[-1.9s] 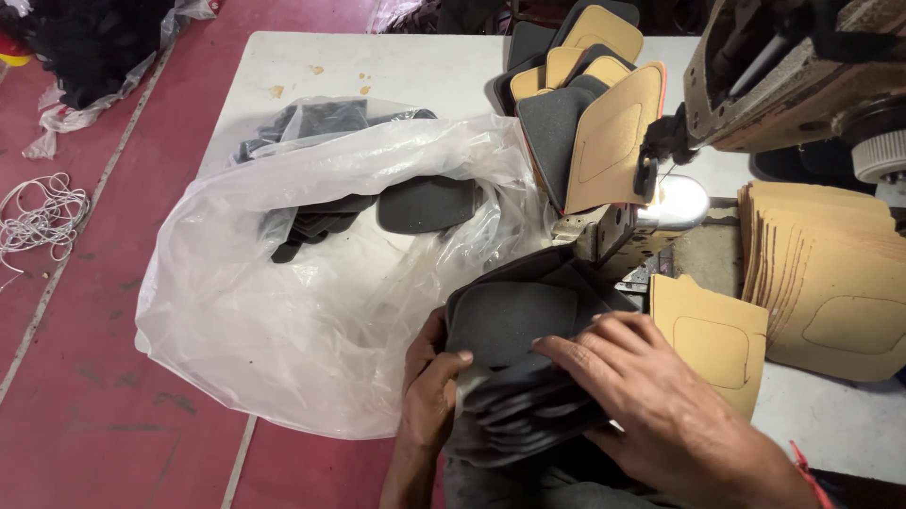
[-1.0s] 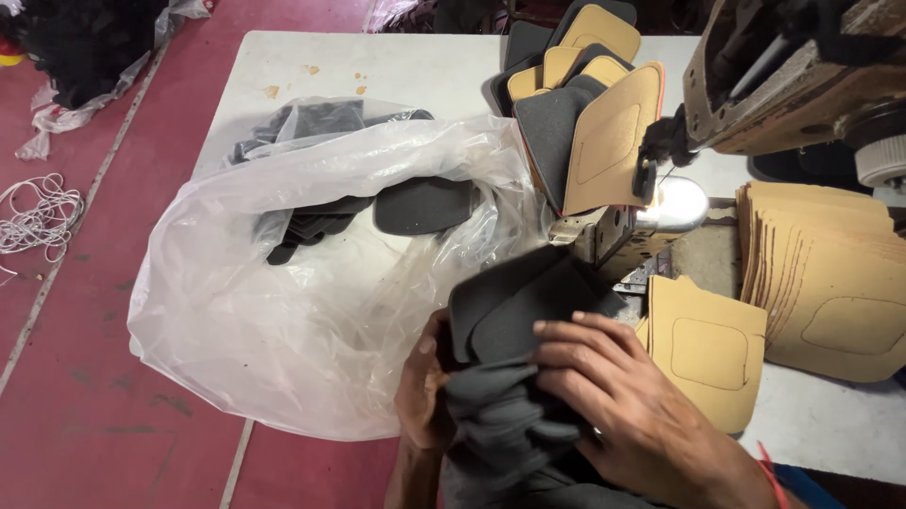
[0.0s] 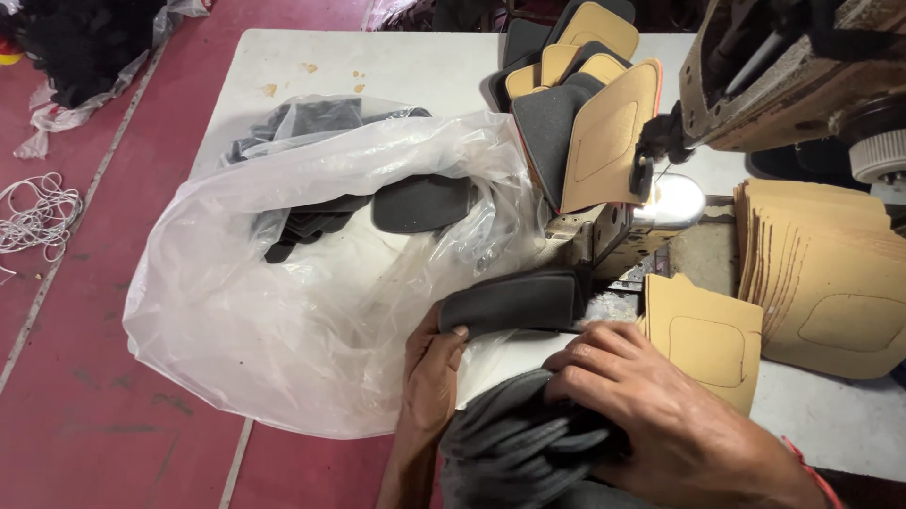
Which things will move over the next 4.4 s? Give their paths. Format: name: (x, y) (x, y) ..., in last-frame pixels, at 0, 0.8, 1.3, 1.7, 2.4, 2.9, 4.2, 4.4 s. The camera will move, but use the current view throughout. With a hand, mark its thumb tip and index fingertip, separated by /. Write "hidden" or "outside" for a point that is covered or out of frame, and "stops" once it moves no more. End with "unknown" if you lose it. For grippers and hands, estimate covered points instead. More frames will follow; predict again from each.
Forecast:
thick stack of black fabric pads: (521, 396) (499, 390) (509, 367) (501, 381) (485, 313) (473, 316) stops
single black rounded pad: (420, 204) (420, 204) (420, 204) (420, 204) (420, 204) (425, 177) (499, 343) (503, 337)
left hand: (463, 340)/(477, 313) (443, 406)/(444, 317) (380, 383)/(425, 339) (464, 409)/(474, 339) (390, 249)/(387, 233) (418, 212)/(424, 154) (475, 319)/(467, 294) (475, 308)/(439, 254)
right hand: (590, 450)/(557, 397) (529, 433)/(486, 323) (542, 413)/(517, 391) (539, 433)/(513, 414) (498, 382)/(506, 320) (496, 378)/(504, 324) (539, 364)/(530, 301) (535, 340)/(550, 266)

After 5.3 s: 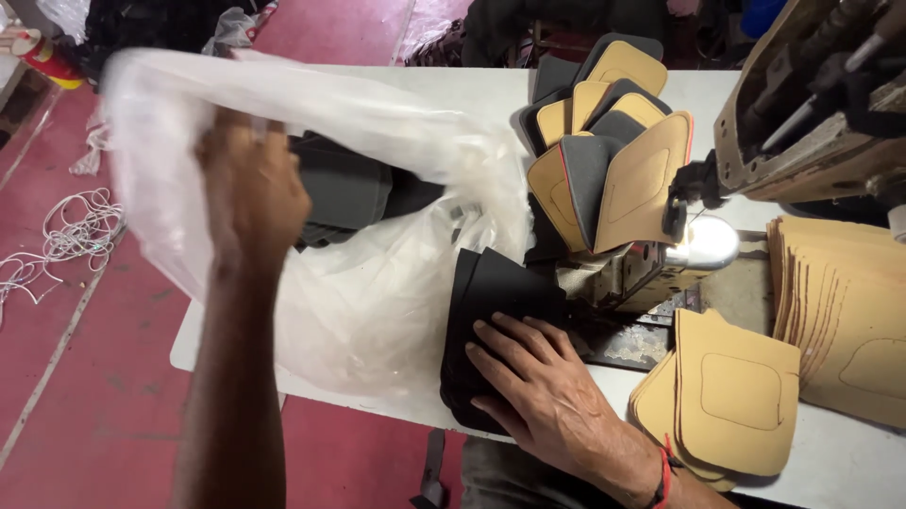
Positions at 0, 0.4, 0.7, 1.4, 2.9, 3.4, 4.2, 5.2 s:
uneven stack of black fabric pads: (337, 187) (346, 208) (335, 216) (352, 223) (494, 349) (473, 318) (484, 311) (484, 311)
translucent white plastic bag: (323, 226) (329, 261) stops
left hand: (286, 160)/(269, 122) (319, 197)/(277, 188) (313, 176)/(273, 170) (341, 202)/(316, 199) (462, 428)/(470, 354) (408, 345)/(441, 279) (314, 206)/(301, 195) (375, 316)/(368, 288)
right hand: (476, 404)/(469, 348) (475, 402)/(466, 347) (476, 402)/(467, 348) (477, 402)/(468, 346) (489, 455)/(482, 386) (524, 380)/(537, 300) (574, 433)/(580, 378) (656, 464)/(662, 427)

